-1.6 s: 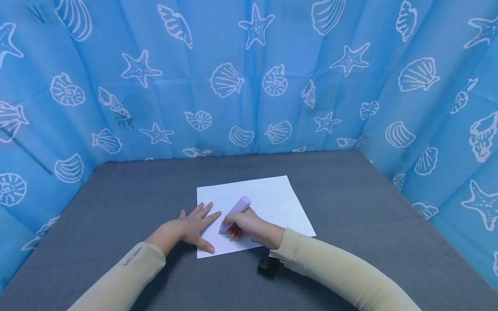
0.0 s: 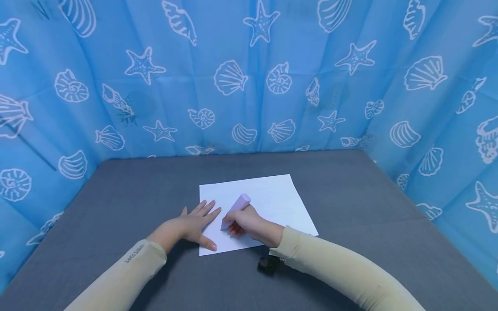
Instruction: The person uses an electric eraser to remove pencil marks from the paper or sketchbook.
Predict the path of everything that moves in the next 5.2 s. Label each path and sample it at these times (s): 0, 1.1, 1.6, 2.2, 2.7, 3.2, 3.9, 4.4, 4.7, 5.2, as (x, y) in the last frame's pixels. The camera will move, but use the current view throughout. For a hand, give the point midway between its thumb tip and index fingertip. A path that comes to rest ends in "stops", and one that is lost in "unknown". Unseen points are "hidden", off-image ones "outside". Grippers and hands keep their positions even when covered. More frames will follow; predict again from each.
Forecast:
lavender electric eraser: (236, 212) (232, 215) (234, 213) (235, 215) (240, 211) (237, 215) (244, 209) (243, 211) (244, 212) (281, 192)
right hand: (229, 223) (226, 224) (227, 225) (228, 225) (234, 221) (232, 222) (237, 219) (236, 220) (238, 220) (273, 198)

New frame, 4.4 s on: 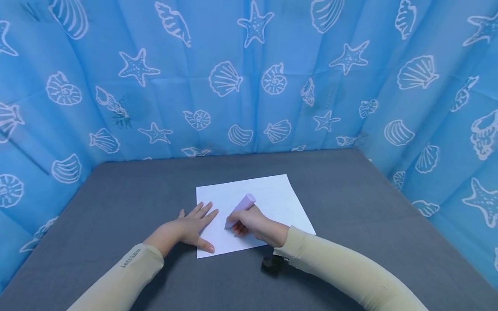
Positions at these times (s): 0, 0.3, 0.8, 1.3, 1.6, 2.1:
lavender electric eraser: (240, 212) (241, 213) (278, 193) (324, 191) (332, 193) (329, 208)
right hand: (233, 222) (236, 221) (270, 198) (320, 191) (333, 192) (333, 209)

